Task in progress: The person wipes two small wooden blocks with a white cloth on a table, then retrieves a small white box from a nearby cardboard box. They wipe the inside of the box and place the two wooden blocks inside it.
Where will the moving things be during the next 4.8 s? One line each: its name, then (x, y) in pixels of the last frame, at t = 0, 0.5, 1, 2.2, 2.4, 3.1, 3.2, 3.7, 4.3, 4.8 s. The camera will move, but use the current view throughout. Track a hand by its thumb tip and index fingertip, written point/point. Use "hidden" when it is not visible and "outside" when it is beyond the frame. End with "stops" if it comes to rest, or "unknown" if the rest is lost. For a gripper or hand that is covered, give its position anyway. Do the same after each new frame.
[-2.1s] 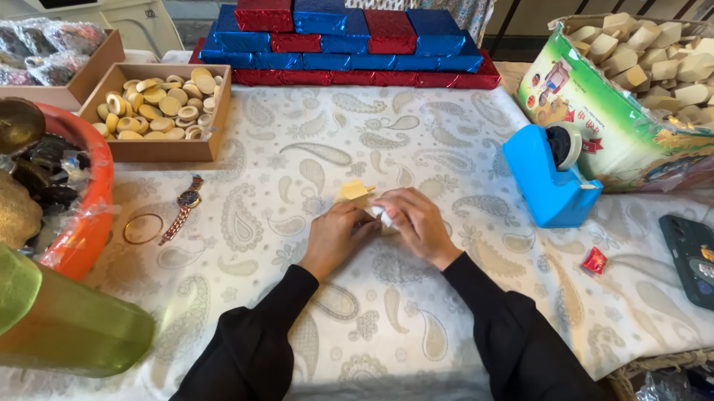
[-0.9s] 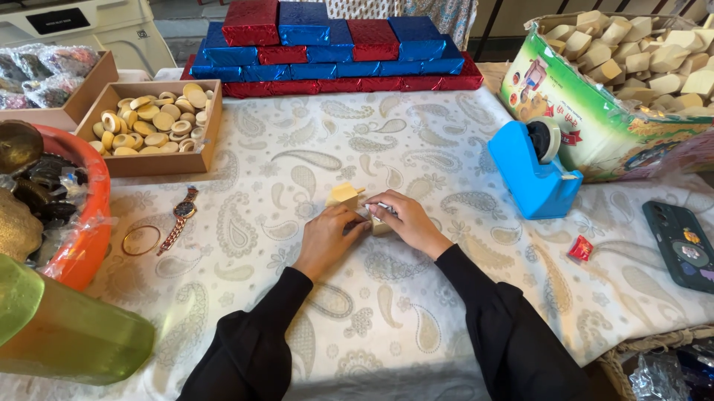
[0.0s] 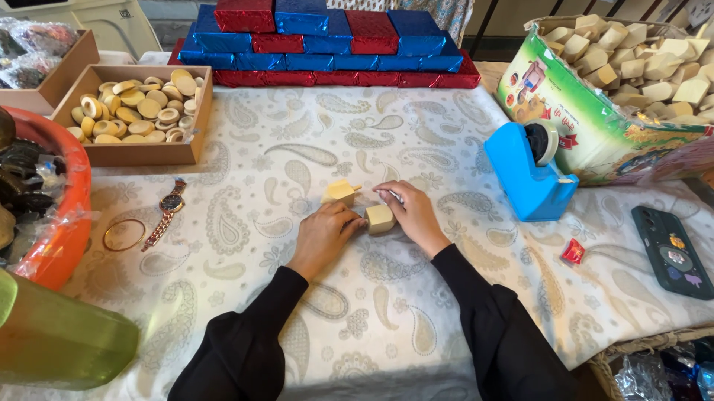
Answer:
white patterned cloth: (395, 197) (373, 207) (371, 207) (381, 188) (391, 192) (369, 217) (372, 213) (378, 212) (396, 201) (380, 202)
small wooden block with peg: (379, 218) (373, 224) hidden (376, 204) (384, 205) (367, 226) (368, 226) (373, 222) (379, 218) (369, 206)
left hand: (362, 224)/(356, 222) (360, 224)/(354, 220) (359, 223)/(354, 219) (360, 210)/(356, 204) (366, 212)/(360, 205) (358, 229)/(356, 215) (361, 230)/(358, 217) (359, 215)/(355, 210) (360, 215)/(354, 212) (356, 204)/(350, 199)
right hand: (382, 193)/(376, 189) (367, 211)/(358, 201) (365, 212)/(359, 200) (390, 184)/(374, 187) (399, 181)/(388, 201) (361, 218)/(356, 209) (361, 213)/(353, 205) (361, 229)/(362, 196) (370, 207)/(391, 206) (360, 220)/(364, 181)

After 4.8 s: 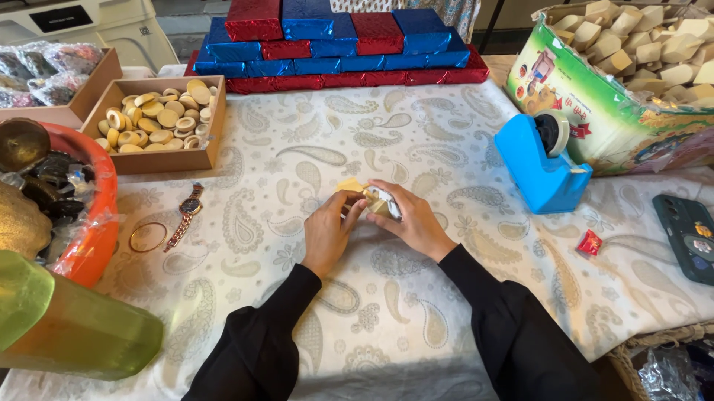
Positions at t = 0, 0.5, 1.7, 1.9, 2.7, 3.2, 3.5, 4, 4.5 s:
white patterned cloth: (387, 200) (389, 195) (393, 193) (400, 195) (384, 194) (401, 182) (380, 206) (381, 208) (396, 187)
left hand: (365, 204)/(359, 198) (379, 219)/(365, 197) (370, 220)/(363, 191) (368, 212)/(364, 199) (359, 204)/(362, 196) (381, 229)/(368, 200) (368, 220)/(362, 215) stops
right hand: (368, 219)/(372, 181) (373, 208)/(373, 178) (385, 199)/(387, 188) (394, 193)/(397, 189) (379, 207)/(377, 182) (392, 187)/(397, 177) (374, 206)/(369, 197) (375, 215)/(369, 202) (387, 186)/(383, 180)

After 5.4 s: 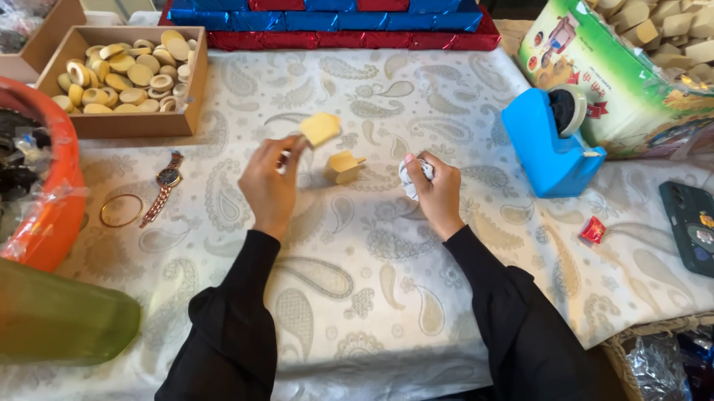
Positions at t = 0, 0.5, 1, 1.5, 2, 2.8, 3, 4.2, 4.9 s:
white patterned cloth: (413, 175) (409, 167) (378, 197) (402, 174) (397, 174) (399, 178) (374, 192) stops
small wooden block with peg: (320, 129) (372, 176) (351, 167) stops
small wooden block with peg: (343, 167) (343, 167) (377, 209) (394, 196) (382, 200) (382, 193) hidden hidden hidden
left hand: (306, 148)/(303, 143) (354, 191)/(352, 187) (341, 179)/(327, 177) (384, 220)/(371, 204) (372, 192)/(364, 194) (374, 206)/(360, 205) (365, 202)/(354, 201) stops
right hand: (408, 156)/(415, 175) (401, 162)/(405, 157) (363, 225)/(369, 187) (387, 174)/(391, 172) (386, 178)/(386, 172) (376, 187)/(395, 171) (368, 200)/(363, 185) (371, 195)/(362, 182) (374, 192)/(364, 178)

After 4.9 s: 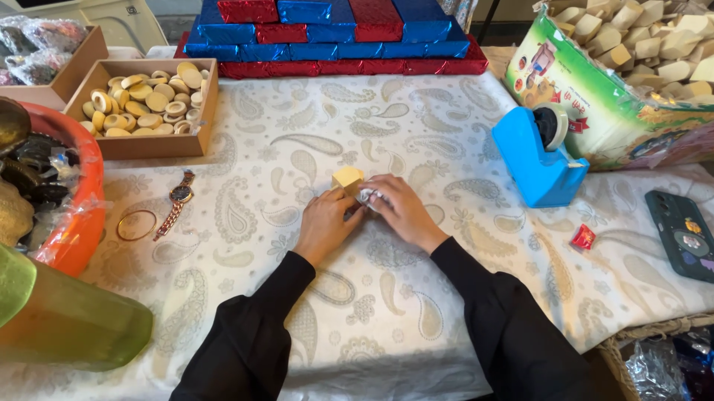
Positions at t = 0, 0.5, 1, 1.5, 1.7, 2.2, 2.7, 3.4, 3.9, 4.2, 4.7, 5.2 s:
white patterned cloth: (369, 196) (395, 180) (392, 182) (390, 189) (394, 183) (392, 186) (380, 197) (378, 196) (381, 184) (391, 186) (364, 195) (383, 184)
small wooden block with peg: hidden (378, 194) (376, 193) (375, 197) (376, 195) (379, 199) (377, 209) (375, 208) (378, 201) stops
right hand: (371, 199)/(362, 187) (396, 179)/(391, 167) (395, 184)/(383, 179) (393, 185)/(378, 181) (402, 183)/(388, 172) (396, 186)/(387, 183) (385, 192)/(369, 188) (386, 192)/(371, 187) (393, 180)/(383, 174) (399, 187)/(386, 183) (372, 198)/(360, 187) (391, 184)/(381, 177)

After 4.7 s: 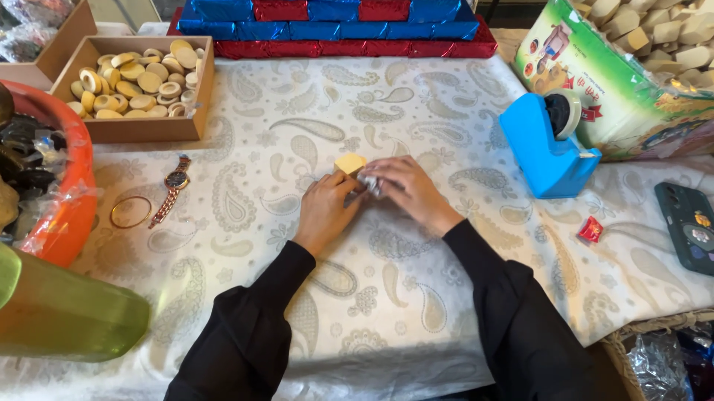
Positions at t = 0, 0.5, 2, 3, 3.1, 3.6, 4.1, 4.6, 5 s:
white patterned cloth: (369, 183) (390, 171) (387, 174) (393, 186) (384, 184) (376, 185) (400, 166) (404, 183) (400, 172)
right hand: (378, 186)/(366, 175) (398, 172)/(388, 164) (395, 175)/(383, 168) (398, 177)/(383, 166) (392, 182)/(376, 175) (388, 190)/(371, 182) (414, 163)/(400, 153) (406, 176)/(393, 173) (410, 190)/(400, 168)

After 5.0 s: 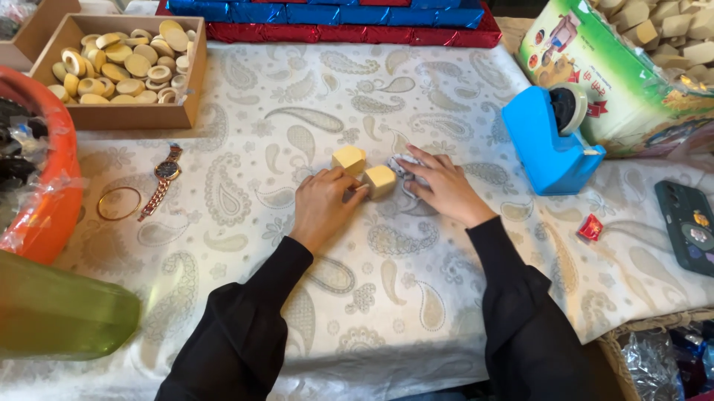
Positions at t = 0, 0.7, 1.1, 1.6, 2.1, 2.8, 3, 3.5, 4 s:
white patterned cloth: (400, 167) (382, 164) (372, 173) (381, 175) (384, 168) (379, 179) (411, 193) (401, 187) (376, 189)
small wooden block with peg: (380, 180) (381, 182) (383, 189) (387, 194) (384, 190) (378, 193) (380, 180) (377, 182) hidden
right hand: (410, 186)/(400, 163) (397, 170)/(386, 159) (390, 183)/(370, 174) (394, 177)/(382, 167) (397, 170)/(388, 161) (381, 184)/(373, 173) (395, 168)/(388, 163) (389, 168)/(381, 162) (377, 185)/(364, 172)

